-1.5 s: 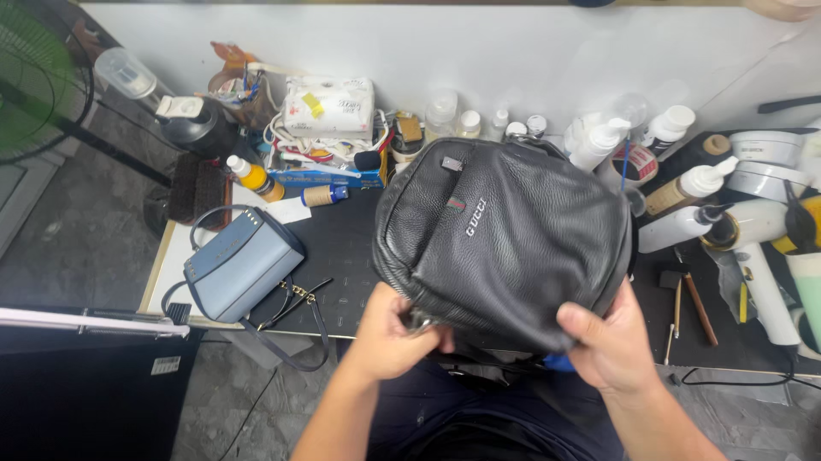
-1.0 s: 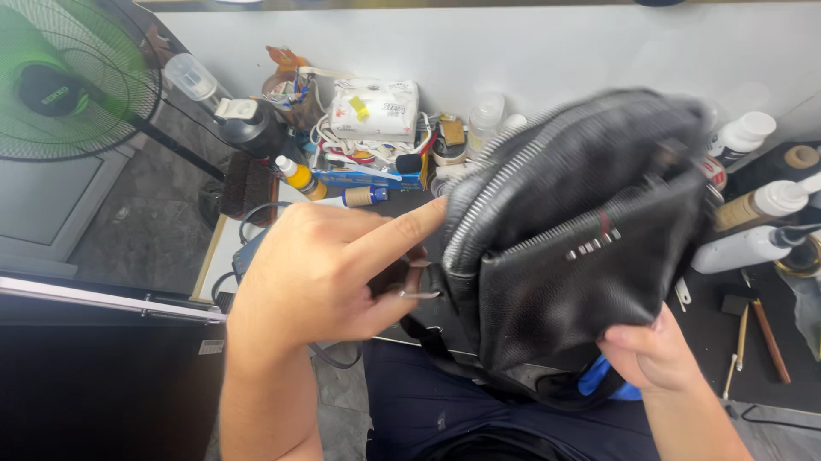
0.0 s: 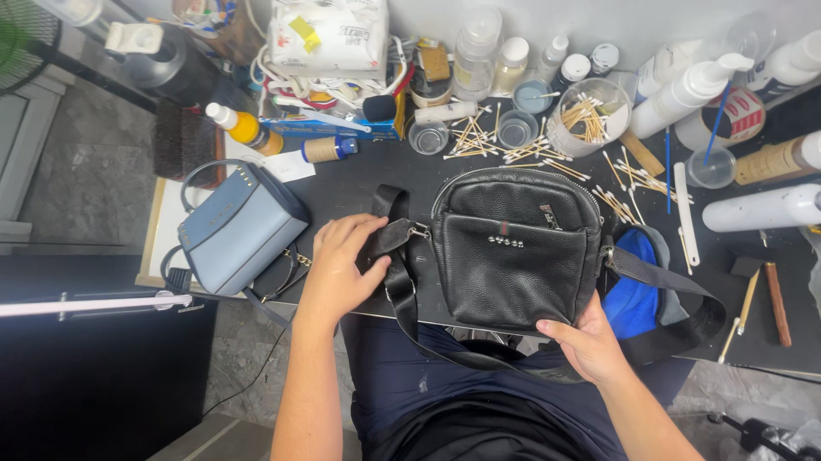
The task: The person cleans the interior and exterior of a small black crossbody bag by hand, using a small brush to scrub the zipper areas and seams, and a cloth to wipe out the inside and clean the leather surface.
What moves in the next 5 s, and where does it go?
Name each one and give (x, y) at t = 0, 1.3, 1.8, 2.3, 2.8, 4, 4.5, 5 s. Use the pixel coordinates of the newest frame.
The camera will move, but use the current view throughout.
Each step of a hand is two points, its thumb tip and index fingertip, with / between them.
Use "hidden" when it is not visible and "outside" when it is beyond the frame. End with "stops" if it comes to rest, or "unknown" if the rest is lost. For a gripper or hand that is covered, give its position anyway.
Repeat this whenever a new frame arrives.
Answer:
black leather crossbody bag: (516, 254) (439, 261) (432, 265) (440, 268) (439, 270) (440, 272) (433, 274) (433, 273)
left hand: (385, 263)/(383, 222) (391, 230)/(377, 202) (383, 240)/(365, 203) (342, 337)/(308, 329) (325, 373)/(325, 359) (434, 362)/(398, 340) (408, 360)/(376, 339) (391, 353)/(355, 307)
right hand: (543, 327)/(563, 268) (533, 259)/(530, 233) (564, 269)/(563, 249) (618, 306)/(632, 271) (621, 332)/(613, 293) (599, 390)/(570, 352) (568, 351)/(544, 320) (486, 230)/(506, 185)

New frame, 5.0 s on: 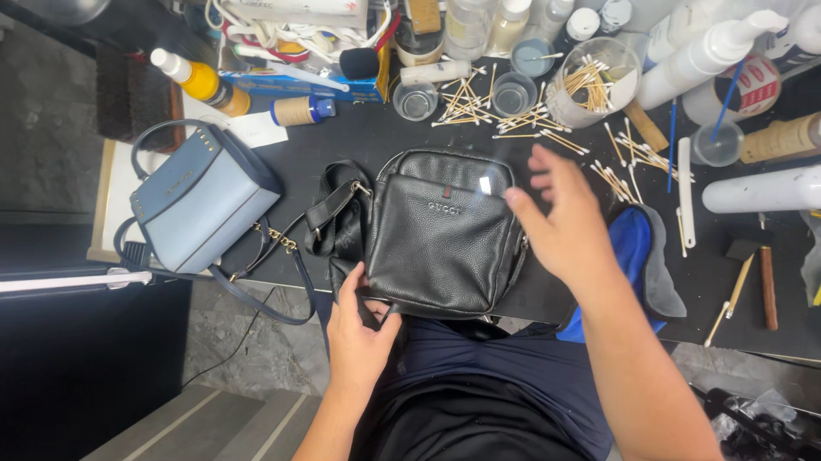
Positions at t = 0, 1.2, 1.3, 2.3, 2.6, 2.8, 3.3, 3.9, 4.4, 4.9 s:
black leather crossbody bag: (443, 234) (457, 298) (457, 316) (476, 238) (475, 233) (474, 229) (467, 227) (476, 231) (473, 220) (463, 234)
left hand: (393, 314)/(358, 266) (365, 261)/(338, 222) (345, 251)/(313, 208) (355, 208)/(348, 177) (350, 212)/(347, 179) (351, 209)/(346, 177) (349, 201)/(322, 174) (488, 247)/(487, 192) (483, 247)/(482, 245) (478, 237)/(459, 230)
right hand: (509, 193)/(536, 144) (560, 283)/(524, 234) (550, 284)/(513, 237) (522, 195)/(528, 148) (522, 191)/(534, 151) (525, 187)/(537, 149) (543, 181)/(538, 151) (544, 188)/(540, 147) (551, 219)/(506, 151) (524, 190)/(505, 144)

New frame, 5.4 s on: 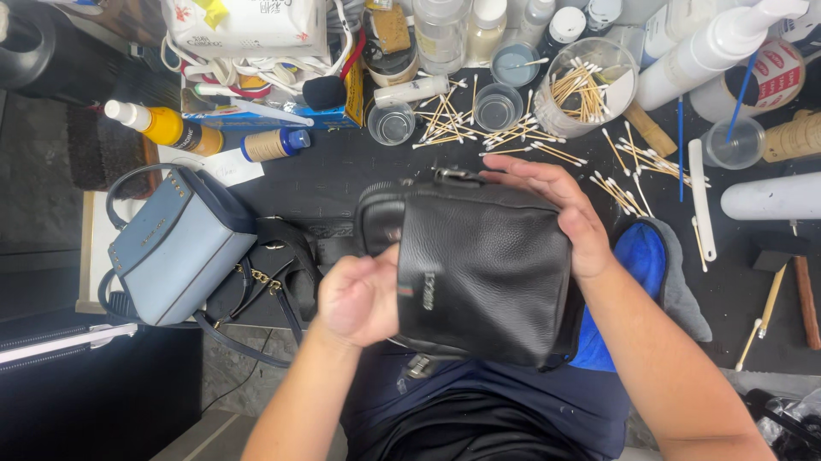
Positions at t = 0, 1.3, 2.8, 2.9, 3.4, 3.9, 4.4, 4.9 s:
black leather crossbody bag: (472, 271) (476, 281) (516, 229) (517, 227) (496, 214) (497, 217) (506, 208) (520, 223)
left hand: (375, 263)/(438, 245) (487, 302)/(505, 287) (517, 220)/(535, 211) (522, 216)/(540, 206) (514, 191)/(533, 183) (515, 202)/(534, 198) (477, 168)/(498, 165) (476, 176)/(499, 175)
right hand: (571, 214)/(510, 168) (526, 205)/(490, 205) (625, 323)/(641, 209) (629, 310)/(634, 214) (567, 252)/(571, 175) (572, 300)/(566, 224) (615, 303)/(608, 215) (631, 357)/(609, 225)

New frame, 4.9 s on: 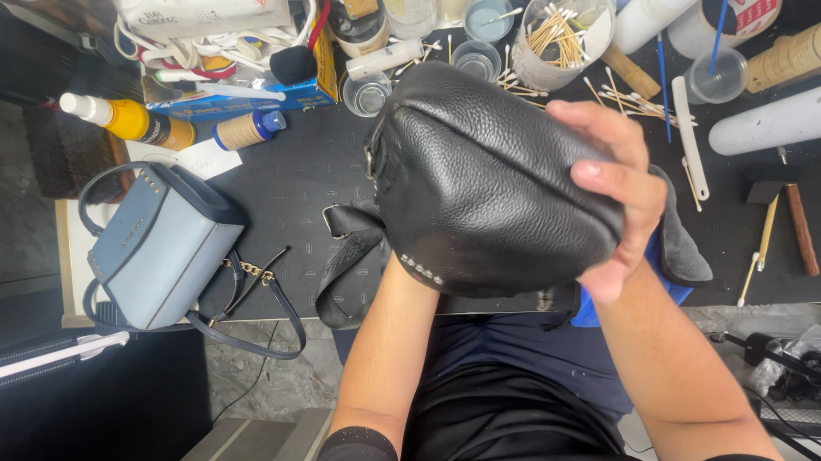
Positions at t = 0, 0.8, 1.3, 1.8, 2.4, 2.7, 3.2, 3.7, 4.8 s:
black leather crossbody bag: (494, 182) (489, 197) (489, 226) (492, 213) (535, 203) (504, 198) (441, 287) (436, 310) (418, 265)
left hand: (449, 144)/(472, 140) (451, 146)/(475, 149) (458, 185)/(480, 190) (455, 181)/(475, 190) (436, 220)/(449, 194) (433, 220)/(439, 194) (412, 205)/(450, 189) (391, 237)/(415, 220) (451, 241)/(463, 209)
right hand: (614, 293)/(577, 161) (623, 255)/(570, 131) (583, 224)/(598, 182) (595, 215)/(593, 185) (587, 203)/(577, 183) (564, 216)/(564, 184) (467, 272)/(474, 180) (490, 231)/(478, 215) (481, 237)/(459, 181)

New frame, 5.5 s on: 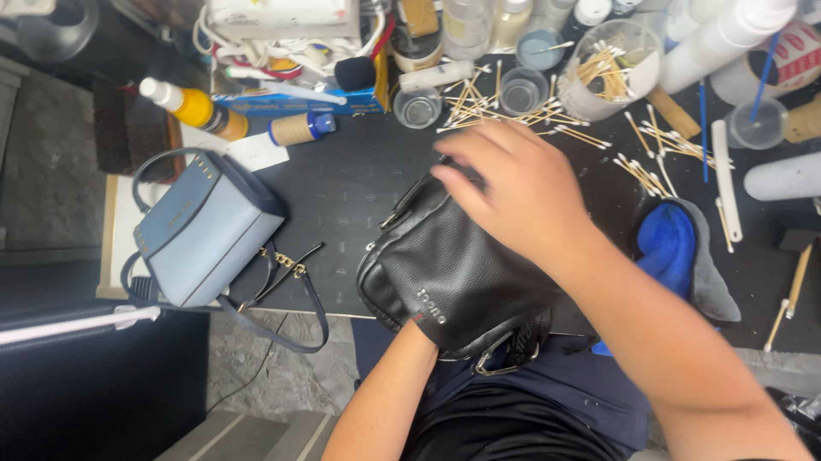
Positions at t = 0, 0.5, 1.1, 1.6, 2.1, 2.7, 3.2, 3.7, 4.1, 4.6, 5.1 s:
black leather crossbody bag: (455, 266) (451, 271) (436, 244) (454, 250) (481, 221) (510, 210) (486, 213) stops
small white brush with black bristles: (303, 91) (303, 91) (520, 199) (506, 218) (533, 162) (549, 267) hidden hidden hidden hidden hidden
left hand: (499, 245)/(515, 217) (498, 259)/(519, 230) (496, 225)/(499, 199) (498, 240)/(497, 216) (502, 296)/(493, 274) (475, 226)/(487, 196) (460, 220)/(453, 193) (411, 170)/(424, 127) (398, 166)/(423, 140) stops
right hand: (443, 180)/(449, 148) (344, 100)/(337, 83) (555, 279)/(570, 273) (498, 330)/(526, 277) (546, 266)/(546, 228) (618, 328)/(616, 298) (526, 233)/(505, 213) (488, 236)/(477, 219) (499, 230)/(486, 206) (499, 248)/(487, 217) (492, 245)/(485, 208)

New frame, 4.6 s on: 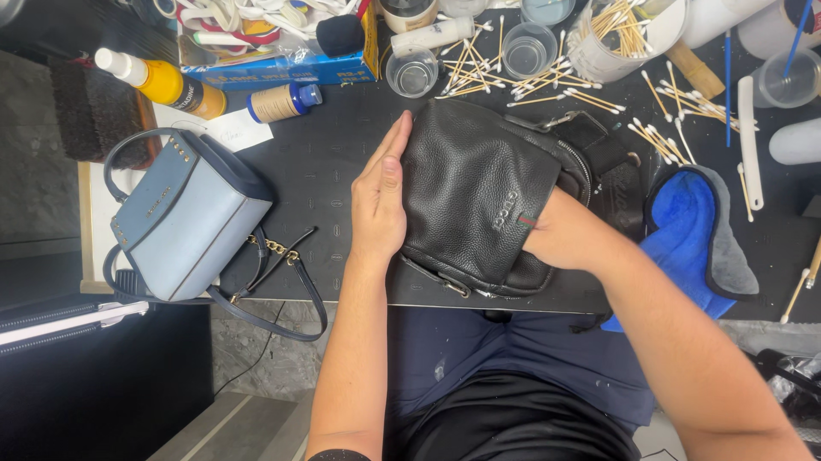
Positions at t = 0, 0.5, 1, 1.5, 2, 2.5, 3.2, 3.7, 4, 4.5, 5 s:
black leather crossbody bag: (488, 199) (484, 198) (482, 202) (481, 202) (485, 203) (487, 206) (489, 209) (490, 209) (486, 209) (502, 230) (481, 218)
small white brush with black bristles: hidden hidden hidden hidden hidden hidden hidden (602, 262) (650, 250) (696, 189) (634, 153)
left hand: (390, 154)/(408, 119) (385, 156)/(404, 121) (410, 153)/(407, 125) (404, 152)/(404, 127) (400, 155)/(401, 123) (393, 163)/(411, 130) (420, 164)/(410, 126) (422, 161)/(405, 130) (527, 256)/(501, 192) (427, 224)/(424, 187) (452, 246)/(463, 200)
right hand: (496, 232)/(482, 200) (488, 230)/(479, 191) (529, 218)/(512, 219) (537, 215)/(519, 217) (493, 243)/(476, 235) (494, 236)/(480, 231) (494, 261)/(468, 234) (665, 276)/(635, 266) (698, 273)/(660, 258) (669, 245)/(647, 219) (547, 244)/(581, 195)

